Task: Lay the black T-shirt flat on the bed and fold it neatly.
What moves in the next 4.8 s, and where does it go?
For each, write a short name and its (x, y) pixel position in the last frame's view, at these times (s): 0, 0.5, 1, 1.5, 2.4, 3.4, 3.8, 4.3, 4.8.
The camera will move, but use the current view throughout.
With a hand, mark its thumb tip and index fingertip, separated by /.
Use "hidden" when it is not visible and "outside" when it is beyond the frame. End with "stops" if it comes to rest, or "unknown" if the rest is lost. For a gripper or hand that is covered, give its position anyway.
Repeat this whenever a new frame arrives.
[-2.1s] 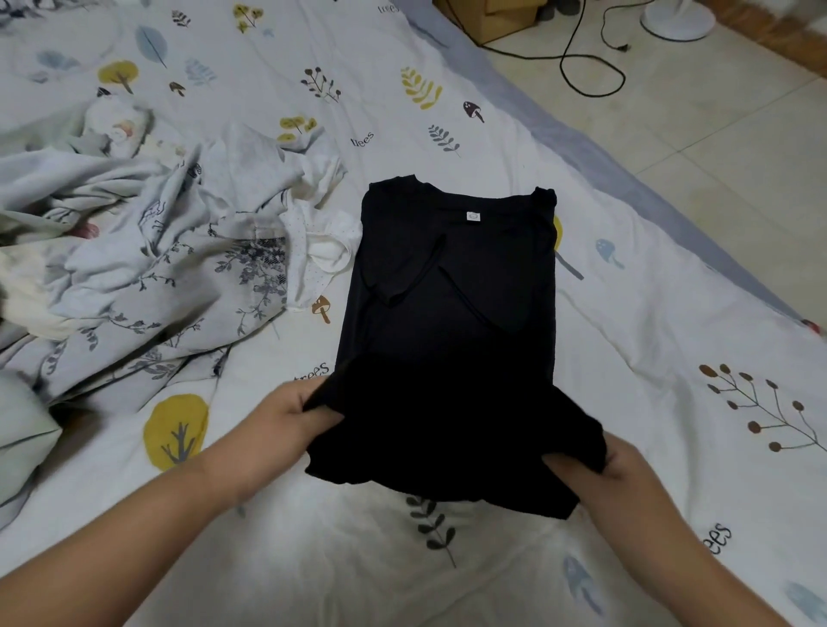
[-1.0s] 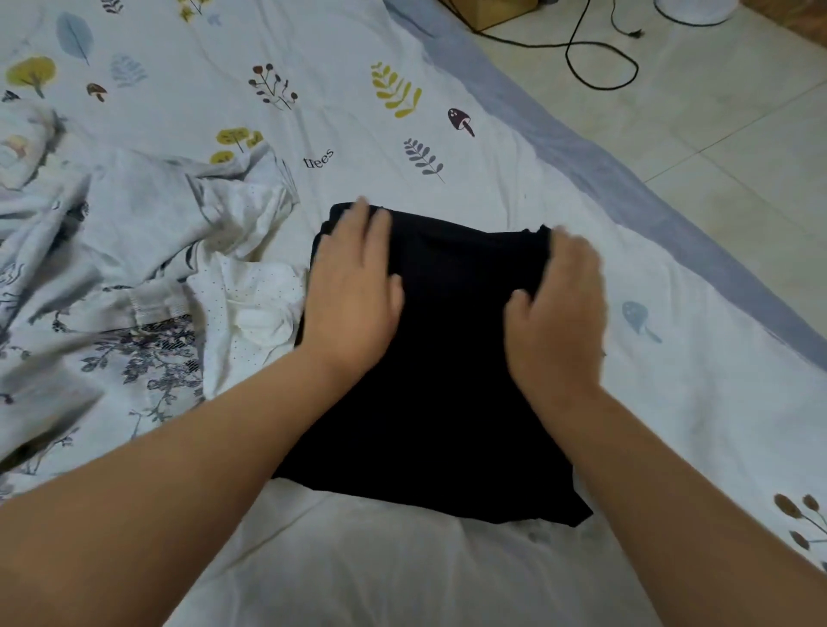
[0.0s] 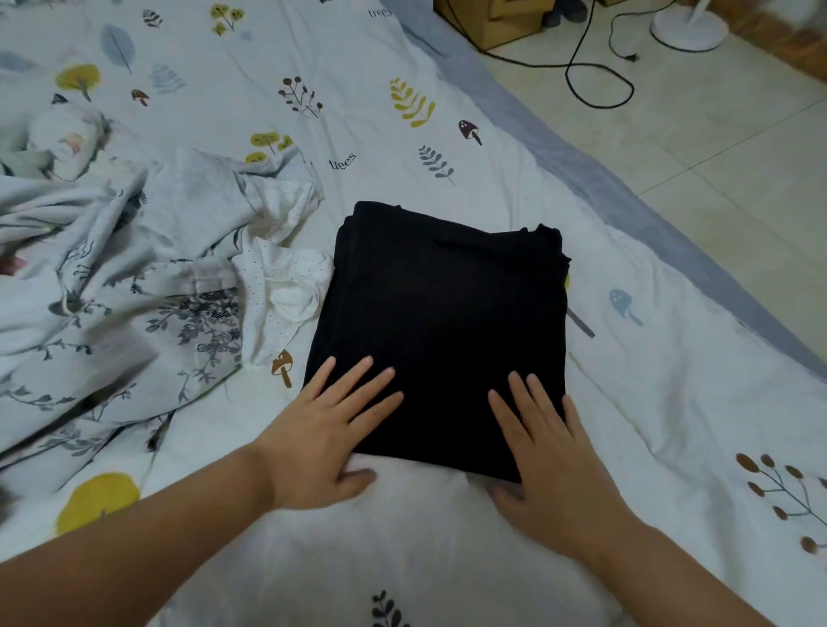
black T-shirt: (442, 339) (441, 361) (441, 416) (439, 389) (447, 390) hidden hidden hidden hidden
left hand: (373, 466)/(391, 394) (290, 484)/(350, 423) (310, 405)/(337, 407) (407, 392)/(404, 341) (372, 373)/(346, 343) unknown
right hand: (484, 478)/(497, 395) (572, 545)/(522, 454) (582, 460)/(547, 434) (465, 398)/(478, 355) (501, 385)/(529, 355) unknown

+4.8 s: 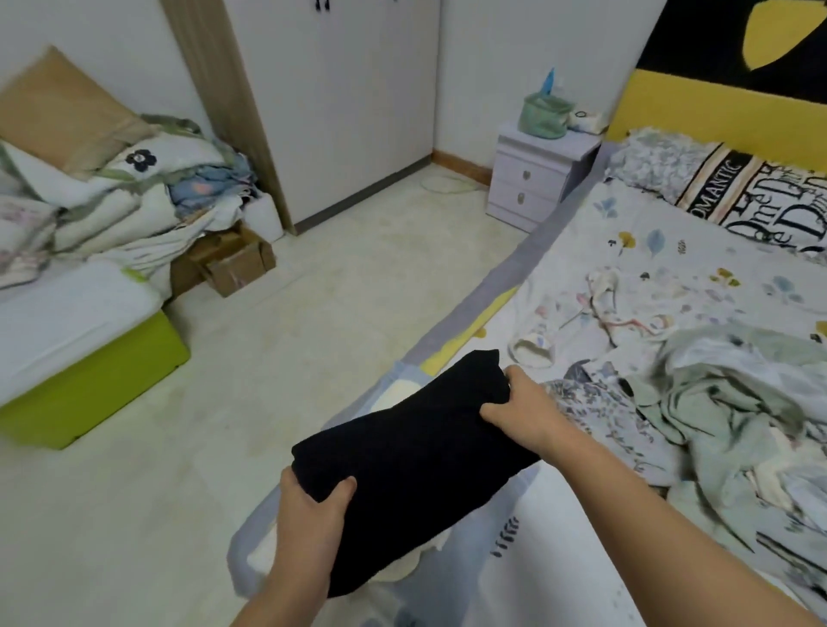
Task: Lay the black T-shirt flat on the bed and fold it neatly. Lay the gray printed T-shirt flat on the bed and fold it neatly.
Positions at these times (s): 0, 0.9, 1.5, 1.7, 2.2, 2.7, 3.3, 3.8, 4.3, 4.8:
black T-shirt: (407, 472) (393, 481) (398, 480) (398, 480) (417, 445) stops
left hand: (354, 474)/(319, 448) (356, 530)/(331, 534) (402, 483)/(384, 471) (400, 478)/(384, 475) (401, 454)/(401, 457) (557, 487)/(560, 498) (807, 573)/(805, 567) (819, 522)/(807, 513) outside/(820, 509) outside
right hand: (481, 404)/(491, 391) (440, 411)/(454, 383) (404, 421)/(421, 384) (407, 420)/(418, 383) (439, 455)/(434, 460) (638, 546)/(633, 541) outside outside outside outside

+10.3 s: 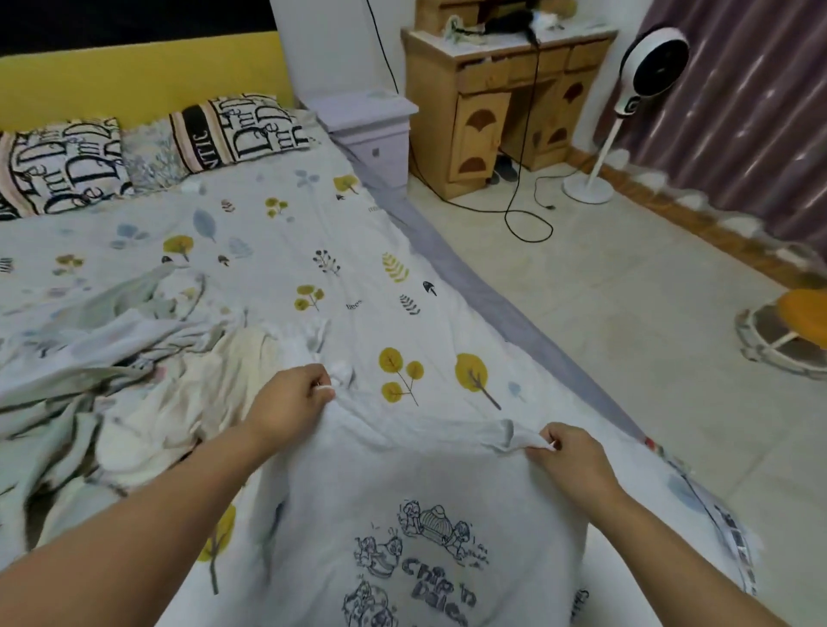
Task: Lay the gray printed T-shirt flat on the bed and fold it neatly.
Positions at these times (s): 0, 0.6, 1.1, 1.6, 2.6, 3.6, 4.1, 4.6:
gray printed T-shirt: (420, 537) (435, 488) (445, 481) (451, 480) (473, 495) (432, 497) stops
left hand: (330, 387)/(323, 397) (386, 397)/(379, 375) (395, 376)/(391, 361) (523, 407)/(521, 403) (586, 432)/(570, 437) (477, 435)/(477, 430) (513, 532)/(518, 530) (531, 524)/(524, 482)
right hand: (532, 444)/(539, 458) (530, 427)/(538, 426) (535, 417)/(547, 416) (559, 453)/(553, 450) (629, 484)/(631, 489) (548, 428)/(549, 430) (551, 441)/(560, 456) (524, 454)/(527, 430)

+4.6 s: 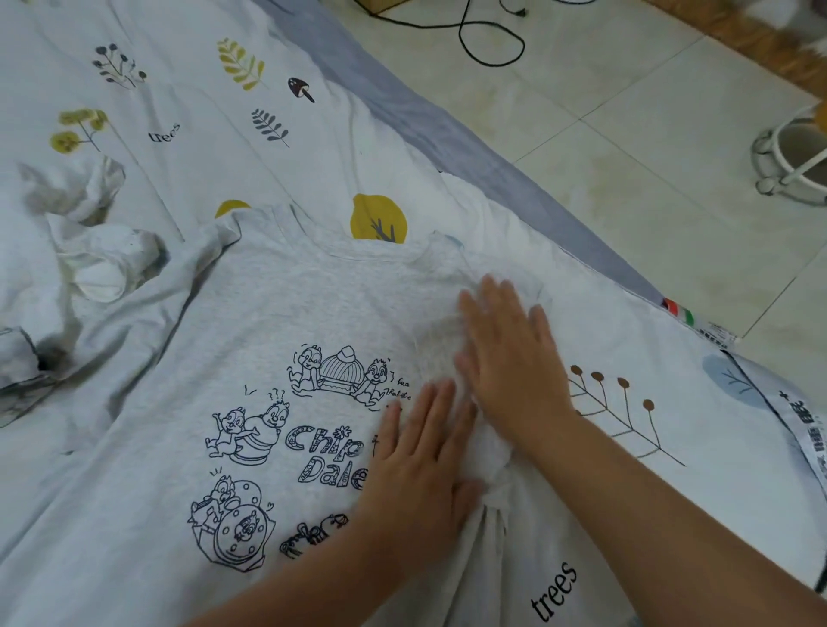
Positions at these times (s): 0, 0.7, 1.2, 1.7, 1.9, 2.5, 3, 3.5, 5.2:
gray printed T-shirt: (304, 452) (316, 445) (279, 434) (305, 437) (304, 439) (294, 427) (281, 444) (280, 494) (263, 582)
left hand: (477, 466)/(467, 396) (152, 348)/(161, 317) (116, 343)/(93, 349) (137, 394)/(119, 374) (118, 392)/(109, 388) (86, 396)/(66, 413) (163, 409)/(147, 364) (125, 492)/(110, 427) outside
right hand: (467, 349)/(475, 309) (322, 288)/(315, 280) (173, 258)/(184, 274) (238, 310)/(251, 317) (257, 271)/(272, 273) (220, 219)/(215, 197) (176, 343)/(200, 281) (182, 432)/(200, 363) outside

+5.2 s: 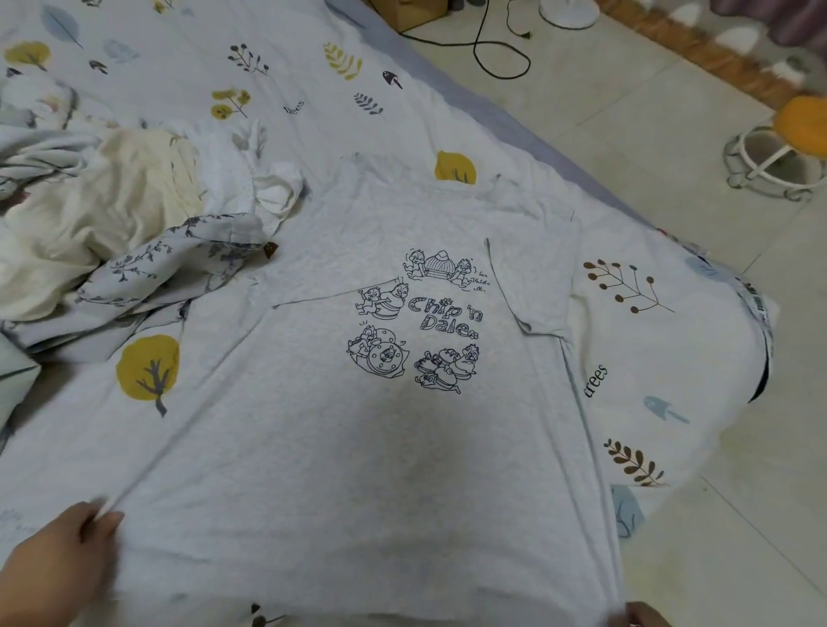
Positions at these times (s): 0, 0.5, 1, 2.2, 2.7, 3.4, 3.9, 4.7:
gray printed T-shirt: (401, 388) (406, 365) (415, 329) (460, 256) (457, 253) (471, 256) (471, 288) (480, 305)
right hand: (646, 551)/(614, 573) (470, 600)/(463, 614) (656, 430)/(659, 439) (532, 229)/(548, 215) (523, 257)/(532, 237) (649, 317)/(604, 276) (643, 391)/(606, 324) (619, 250)/(639, 242)

